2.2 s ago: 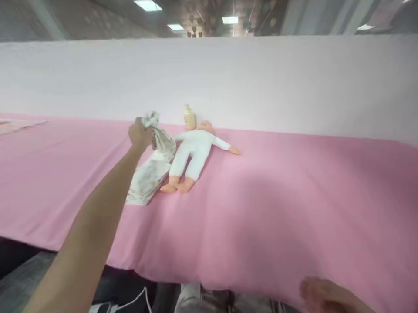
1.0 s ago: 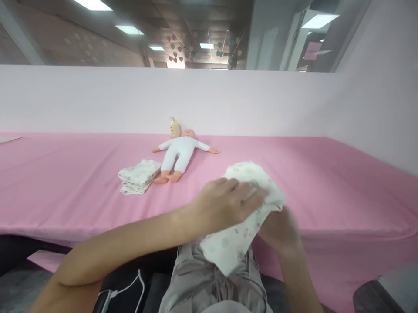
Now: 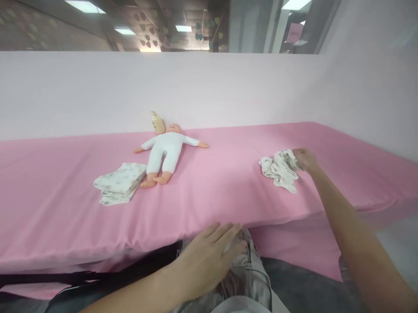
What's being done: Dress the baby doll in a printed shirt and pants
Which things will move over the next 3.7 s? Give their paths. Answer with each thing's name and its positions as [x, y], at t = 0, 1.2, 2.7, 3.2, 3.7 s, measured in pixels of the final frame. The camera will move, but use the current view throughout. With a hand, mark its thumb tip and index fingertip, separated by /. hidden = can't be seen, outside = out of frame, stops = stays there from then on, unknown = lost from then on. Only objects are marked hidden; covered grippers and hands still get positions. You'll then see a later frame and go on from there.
white printed baby shirt: [283, 163] [204, 145] [205, 146] [205, 141] [218, 172]
white printed baby pants: [280, 172] [266, 162] stops
left hand: [231, 264]/[246, 244] [207, 132]/[205, 123] [183, 130]/[188, 125] [169, 123]/[170, 125] [185, 145]/[184, 150]
right hand: [291, 152]/[289, 154] [206, 125]/[203, 111] [222, 129]/[223, 127] [238, 117]/[233, 115] [249, 138]/[246, 138]

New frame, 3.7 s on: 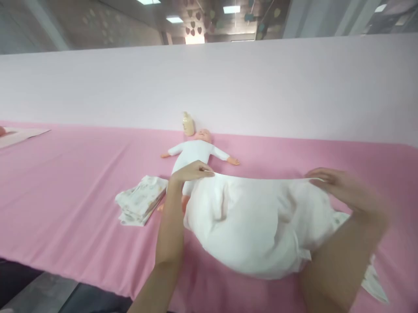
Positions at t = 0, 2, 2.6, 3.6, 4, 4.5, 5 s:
baby doll with white cloth body: [196, 153] [253, 183] [253, 179] [253, 177] [253, 181] stops
white printed baby shirt: [251, 222] [220, 190] stops
left hand: [215, 176]/[212, 180] [250, 190]/[242, 168] [238, 183]/[233, 174] [227, 176]/[221, 165] [206, 163]/[204, 150] [211, 163]/[217, 148] [221, 163]/[228, 153]
right hand: [311, 183]/[307, 182] [263, 196]/[259, 179] [230, 172]/[228, 162] [230, 164]/[225, 157] [223, 168]/[223, 160] [224, 165]/[225, 161] [224, 176]/[221, 167]

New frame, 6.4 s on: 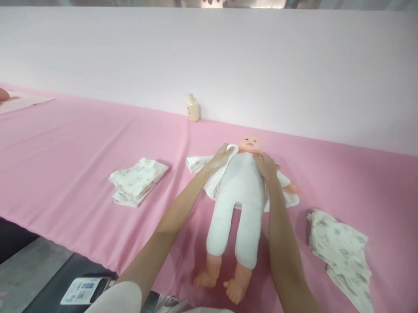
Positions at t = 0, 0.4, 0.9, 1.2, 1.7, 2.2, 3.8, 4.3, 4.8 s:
baby doll with white cloth body: [242, 181] [244, 184] [247, 192] [247, 193] [239, 196] [240, 198] [230, 194] [241, 196] [232, 189]
white printed baby shirt: [214, 176] [210, 171] [226, 167] [226, 167] [226, 167] hidden [225, 169] [223, 167] [251, 175]
left hand: [234, 148]/[233, 152] [240, 163]/[239, 160] [265, 185]/[269, 181] [263, 187]/[263, 175] [268, 175]/[269, 163] [265, 175]/[268, 165] [275, 170]/[273, 171] unknown
right hand: [255, 155]/[256, 159] [256, 156]/[257, 161] [276, 172]/[278, 179] [295, 169]/[290, 175] [280, 156]/[273, 156] unknown

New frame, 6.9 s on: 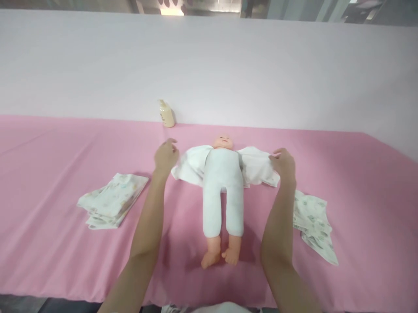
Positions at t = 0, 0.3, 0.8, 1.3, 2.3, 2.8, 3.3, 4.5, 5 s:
white printed baby pants: [313, 221] [313, 221] [313, 221] [313, 221] [223, 253] [218, 238] [259, 290] [219, 225] [227, 211]
left hand: [177, 151]/[180, 144] [193, 159]/[195, 156] [197, 194]/[200, 190] [186, 192]/[190, 193] [235, 255]/[223, 198] [188, 221]/[204, 209] unknown
right hand: [269, 157]/[271, 154] [266, 164]/[268, 163] [260, 191]/[254, 189] [287, 182]/[282, 177] [218, 268]/[219, 231] [234, 240]/[241, 228] unknown

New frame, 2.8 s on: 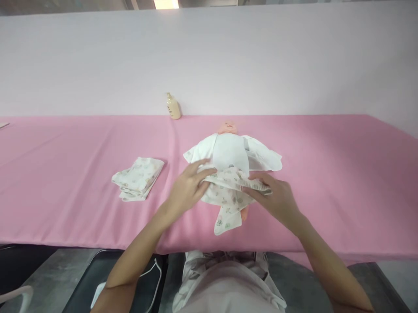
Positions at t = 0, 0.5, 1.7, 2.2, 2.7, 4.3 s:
white printed baby pants: [230, 193] [262, 191] [229, 186] [235, 178] [235, 175] [239, 176]
left hand: [206, 179]/[218, 171] [217, 137]/[217, 121] [223, 142]/[225, 140] [223, 150]/[228, 145] [226, 156]/[229, 148] [229, 161]/[233, 149]

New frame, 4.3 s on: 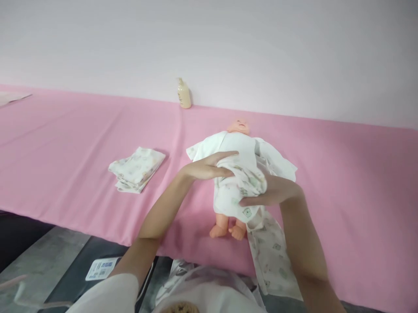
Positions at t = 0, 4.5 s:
white printed baby pants: [243, 193] [226, 192]
left hand: [233, 175]/[240, 159] [220, 156]/[216, 152]
right hand: [240, 206]/[230, 194] [212, 219]/[193, 209]

